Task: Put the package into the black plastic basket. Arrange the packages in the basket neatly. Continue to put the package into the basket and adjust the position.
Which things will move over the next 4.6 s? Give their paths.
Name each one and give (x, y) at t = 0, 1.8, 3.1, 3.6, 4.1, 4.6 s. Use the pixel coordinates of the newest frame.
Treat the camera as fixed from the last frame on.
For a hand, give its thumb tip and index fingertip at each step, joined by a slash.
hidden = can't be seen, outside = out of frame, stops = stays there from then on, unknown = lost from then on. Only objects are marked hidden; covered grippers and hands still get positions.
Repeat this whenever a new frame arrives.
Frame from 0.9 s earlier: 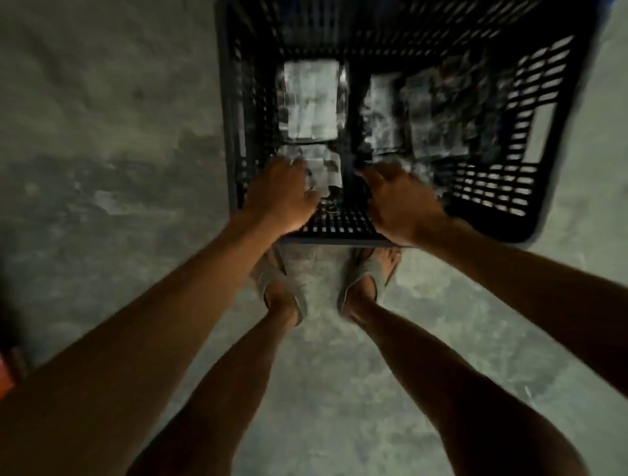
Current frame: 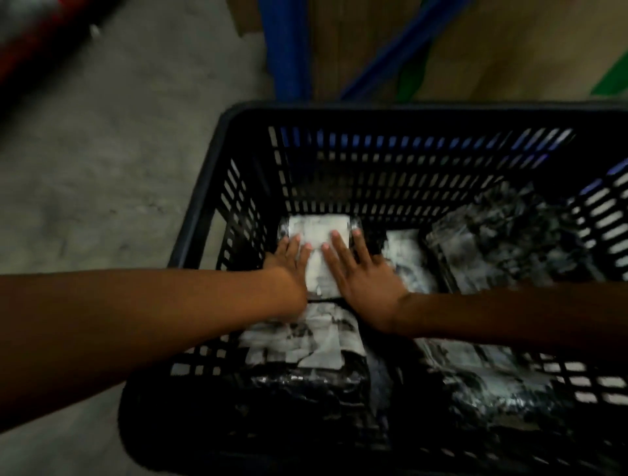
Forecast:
black wrapped package with faded white label: (302, 361) (302, 361) (338, 274) (324, 250) (328, 246) (328, 246)
left hand: (297, 299)/(307, 239) (311, 273)/(289, 250) (305, 255)/(291, 246) (287, 232)/(268, 218) (453, 284)/(440, 224) (512, 300)/(468, 239)
right hand: (346, 281)/(329, 238) (329, 279)/(360, 227) (368, 233)/(360, 241) (338, 234)/(354, 221) (510, 225)/(482, 200) (555, 284)/(495, 231)

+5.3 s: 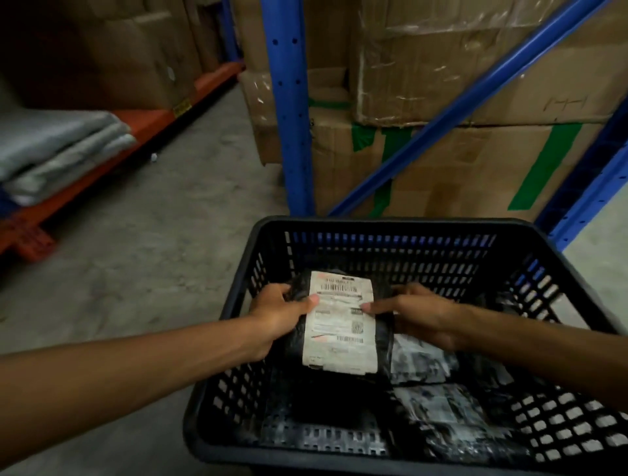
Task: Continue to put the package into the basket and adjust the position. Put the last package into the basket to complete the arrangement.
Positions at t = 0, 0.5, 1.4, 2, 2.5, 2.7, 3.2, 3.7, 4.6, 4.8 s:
black wrapped package with printed shipping label: (339, 323) (317, 299) (323, 294) stops
black wrapped package with printed shipping label: (420, 359) (420, 359) (425, 323) (489, 317) (447, 305) (437, 313) (447, 320) stops
black wrapped package with faded white label: (451, 422) (451, 422) (451, 422) (451, 422) (451, 422) (451, 422) (451, 422) (433, 418) (416, 319) (409, 320)
left hand: (319, 297)/(313, 300) (302, 294)/(281, 259) (389, 355)/(385, 323) (395, 271)/(402, 294) (400, 306)/(393, 305) (376, 338)/(377, 331) (411, 369)/(400, 314) (419, 453)/(424, 413) (409, 297)/(382, 287) (404, 317)/(377, 278)
right hand: (361, 309)/(358, 307) (329, 284)/(331, 281) (432, 346)/(420, 314) (472, 282)/(455, 278) (428, 310)/(440, 286) (416, 320)/(434, 295) (441, 341)/(433, 319) (481, 450)/(451, 415) (428, 305)/(449, 285) (417, 308)/(439, 282)

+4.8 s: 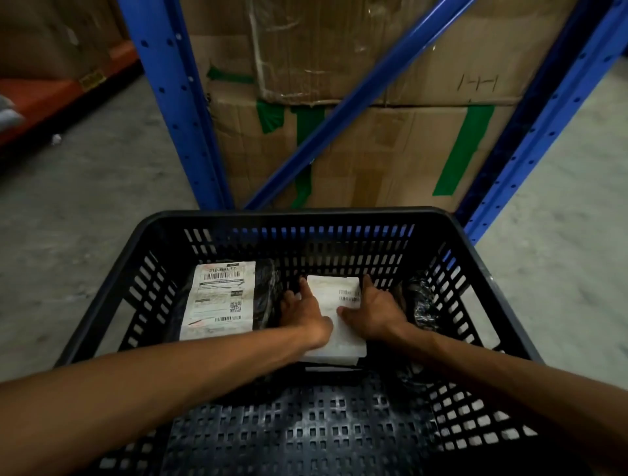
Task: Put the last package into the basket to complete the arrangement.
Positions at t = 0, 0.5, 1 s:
black plastic-wrapped package: (417, 309) (421, 340) (408, 326)
left hand: (326, 316)/(299, 274) (391, 393)/(377, 358) (423, 383)/(406, 376)
right hand: (339, 305)/(365, 274) (411, 335)/(391, 304) (435, 359)/(406, 343)

